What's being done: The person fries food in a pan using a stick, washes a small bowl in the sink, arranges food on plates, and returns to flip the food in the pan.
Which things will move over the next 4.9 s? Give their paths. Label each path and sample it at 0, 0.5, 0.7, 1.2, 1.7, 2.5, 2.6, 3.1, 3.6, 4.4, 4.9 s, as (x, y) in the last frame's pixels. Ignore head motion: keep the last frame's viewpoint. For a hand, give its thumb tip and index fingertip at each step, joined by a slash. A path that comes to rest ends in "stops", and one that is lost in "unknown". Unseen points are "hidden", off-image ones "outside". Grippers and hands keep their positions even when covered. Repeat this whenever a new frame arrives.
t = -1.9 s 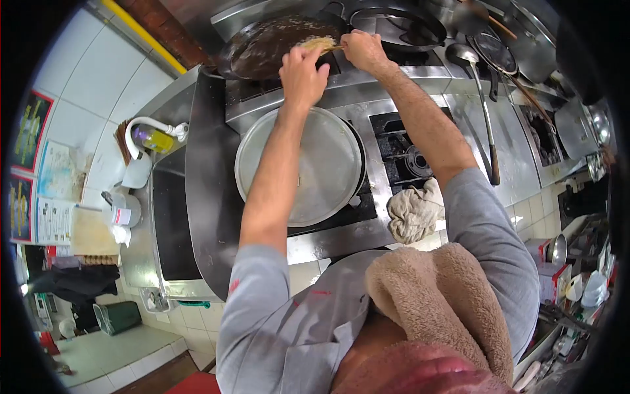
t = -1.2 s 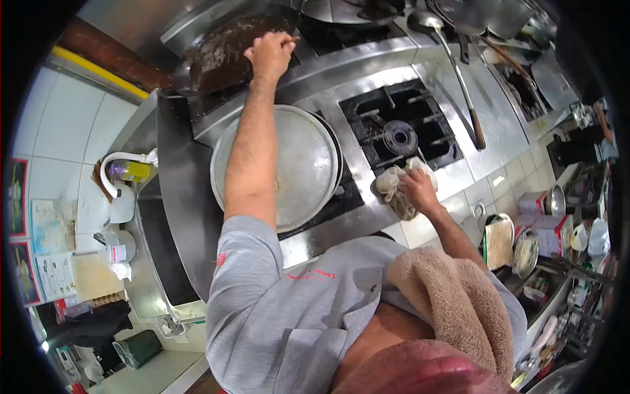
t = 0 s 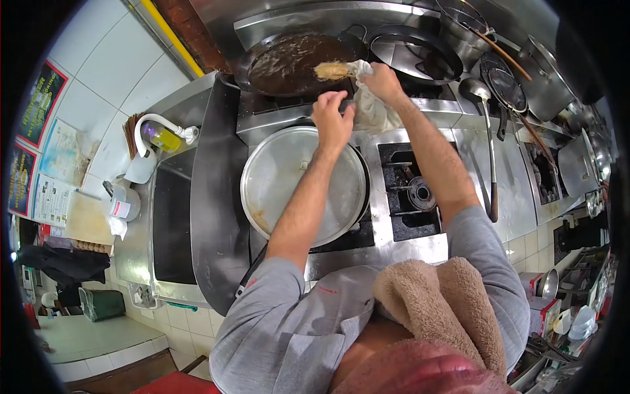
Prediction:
wooden stick with a yellowish wad on its end: (333, 71) (326, 74) (309, 82) (285, 88) (281, 86) (314, 83) (317, 83) (317, 80) (332, 66) (315, 41) (281, 48)
off-white kitchen cloth: (374, 103) (374, 96) (362, 100) (340, 114) (340, 119) (387, 217) stops
left hand: (352, 106)/(344, 94) (294, 205)/(287, 193) (308, 212)/(302, 200) (312, 145)/(308, 133) (313, 98)/(313, 86) (320, 94)/(319, 87) (321, 93)/(320, 88) (217, 111)/(212, 88) (203, 146)/(185, 132) (215, 139)/(192, 122) (214, 139)/(192, 123)
right hand: (362, 75)/(368, 69) (351, 83)/(352, 70) (335, 80)/(335, 71) (323, 91)/(322, 93) (325, 95)/(326, 90) (366, 147)/(374, 133) (332, 111)/(335, 98) (352, 74)/(353, 72) (371, 61)/(371, 59) (342, 39)/(341, 38) (291, 55)/(293, 53)

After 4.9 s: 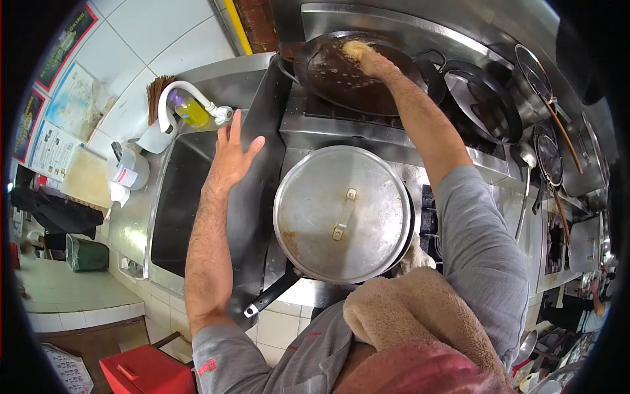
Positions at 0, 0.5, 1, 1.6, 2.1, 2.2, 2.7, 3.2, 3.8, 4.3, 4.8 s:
wooden stick with a yellowish wad on its end: (356, 50) (330, 68) (336, 78) (339, 91) (378, 102) (391, 100) (404, 74) (368, 57) (317, 68) (314, 62) (322, 70)
right hand: (367, 63)/(367, 60) (347, 58)/(351, 58) (371, 75)/(371, 75) (383, 105)/(381, 104) (432, 110)/(430, 107) (441, 104)/(440, 102) (431, 86)/(433, 85) (378, 75)/(378, 73) (342, 76)/(342, 73) (363, 50)/(366, 59) (355, 70)/(356, 71)

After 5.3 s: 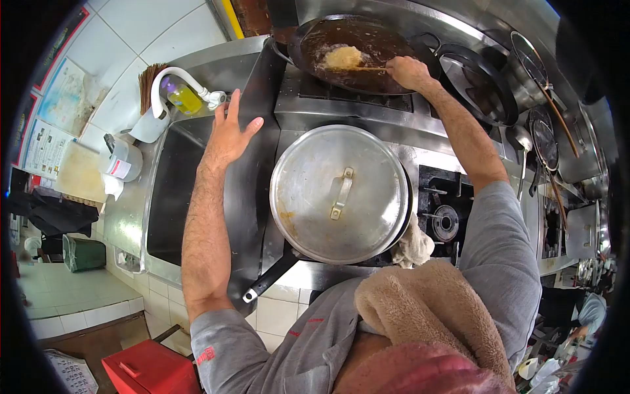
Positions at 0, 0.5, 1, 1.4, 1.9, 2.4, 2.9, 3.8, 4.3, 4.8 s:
wooden stick with a yellowish wad on its end: (345, 59) (357, 47) (381, 40) (407, 54) (393, 77) (368, 79) (371, 70) (374, 41) (335, 45) (322, 65)
right hand: (390, 71)/(387, 69) (399, 56)/(399, 55) (418, 52)/(419, 51) (443, 66)/(442, 63) (437, 89)/(436, 84) (430, 69)/(429, 74) (424, 55)/(422, 55) (380, 53)/(379, 50) (345, 61)/(346, 58) (339, 47)/(339, 45)

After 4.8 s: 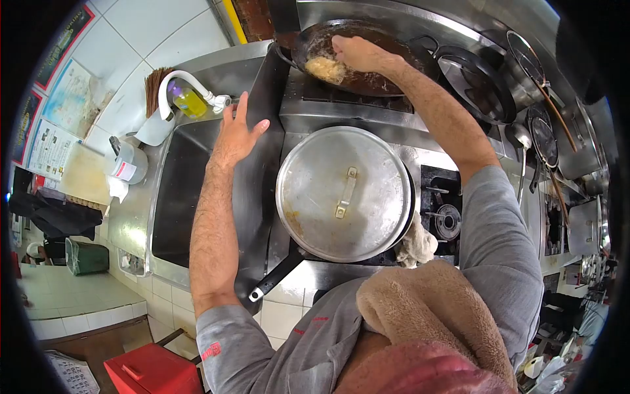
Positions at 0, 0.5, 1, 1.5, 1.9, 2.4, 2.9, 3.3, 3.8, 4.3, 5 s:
wooden stick with a yellowish wad on its end: (325, 68) (327, 66) (332, 54) (358, 38) (386, 35) (362, 27) (317, 34) (311, 60) (359, 86) (414, 86) (418, 56)
right hand: (341, 51)/(341, 49) (374, 28)/(368, 32) (365, 49)/(359, 45) (387, 43)/(380, 37) (404, 42)/(403, 40) (361, 39)/(357, 24) (328, 49)/(325, 51) (327, 70)/(330, 76) (399, 105)/(401, 110) (467, 103)/(467, 107) (458, 65)/(459, 61)

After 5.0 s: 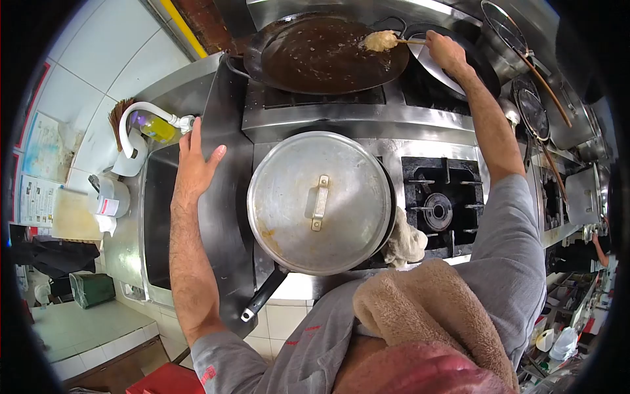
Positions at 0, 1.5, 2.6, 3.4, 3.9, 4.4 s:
wooden stick with a yellowish wad on its end: (382, 40) (265, 39) (308, 80) (349, 82) (358, 73) (383, 59)
right hand: (429, 44)/(429, 40) (263, 28)/(265, 20) (387, 75)/(378, 77) (412, 111)/(415, 107) (412, 100)/(416, 105) (431, 94)/(433, 102)

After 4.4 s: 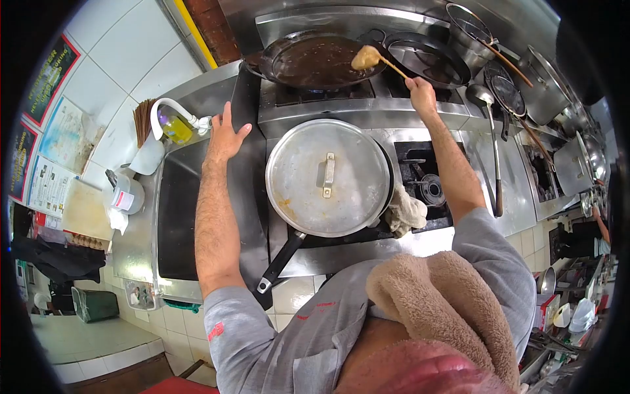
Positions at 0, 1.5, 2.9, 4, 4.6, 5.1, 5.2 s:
wooden stick with a yellowish wad on its end: (368, 57) (366, 65) (366, 63) (374, 73) (368, 64) stops
left hand: (248, 126)/(227, 102) (344, 343)/(342, 353) (305, 338)/(297, 344) (303, 332)/(300, 333) (309, 333)/(301, 338) stops
right hand: (407, 78)/(410, 85) (395, 84)/(395, 87) (394, 80)/(393, 85) (407, 98)/(410, 97) (398, 80)/(400, 82) (402, 76)/(405, 78) (403, 75)/(406, 78)

